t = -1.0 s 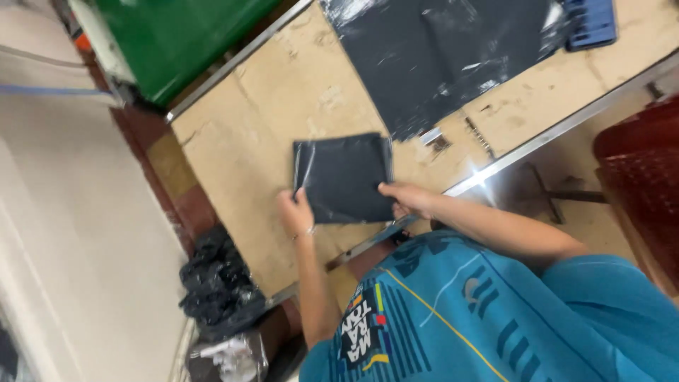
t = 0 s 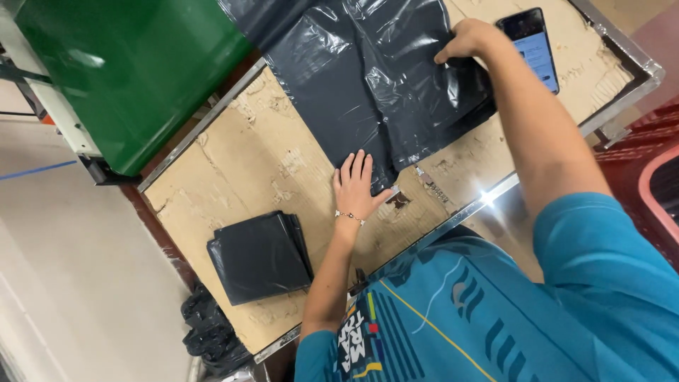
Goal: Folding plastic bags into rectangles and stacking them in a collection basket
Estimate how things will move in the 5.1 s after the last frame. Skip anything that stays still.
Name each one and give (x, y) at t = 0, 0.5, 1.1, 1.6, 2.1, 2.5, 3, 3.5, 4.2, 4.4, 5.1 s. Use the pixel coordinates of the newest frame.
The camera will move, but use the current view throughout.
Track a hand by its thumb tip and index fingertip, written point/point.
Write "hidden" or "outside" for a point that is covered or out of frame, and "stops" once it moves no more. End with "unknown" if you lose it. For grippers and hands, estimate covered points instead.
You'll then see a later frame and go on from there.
black plastic bag: (361, 74) (355, 63) (415, 239) (357, 114) (357, 105) (366, 132) (386, 159) (390, 157) (396, 162) (414, 175) (427, 149)
left hand: (394, 190)/(369, 156) (348, 180)/(350, 171) (322, 325)/(319, 333) (270, 125)/(271, 126) (283, 125)/(264, 123) (284, 125)/(329, 110) (313, 187)/(293, 179) (397, 173)/(379, 147) (395, 244)/(385, 237) (390, 187)/(393, 196) (389, 140)/(372, 135)
right hand: (433, 62)/(450, 48) (447, 16)/outside (611, 188)/(594, 170) (384, 28)/(394, 28) (355, 22)/outside (388, 50)/(377, 40) (475, 158)/(460, 150) (460, 167)/(446, 148) (401, 238)/(383, 211) (422, 236)/(417, 230) (465, 171)/(462, 176)

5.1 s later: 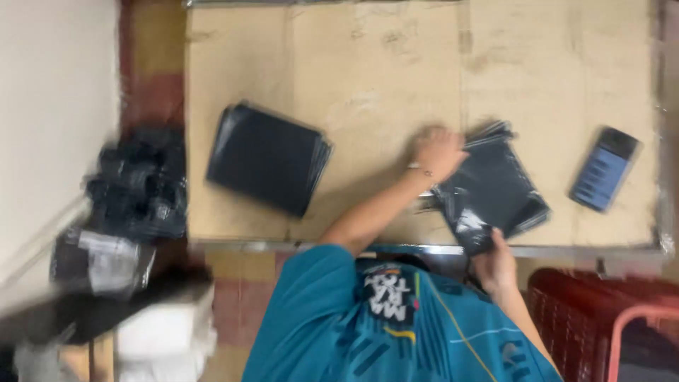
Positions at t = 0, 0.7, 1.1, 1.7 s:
stack of folded black plastic bags: (268, 159) (262, 160) (273, 162) (379, 236)
black plastic bag: (490, 189) (253, 158) hidden hidden
left hand: (468, 159)/(454, 144) (209, 154)/(188, 155) (238, 136)/(228, 134) (300, 232)/(283, 204)
right hand: (495, 227)/(486, 229) (284, 171)/(288, 156) (287, 182)/(305, 158) (432, 270)/(443, 238)

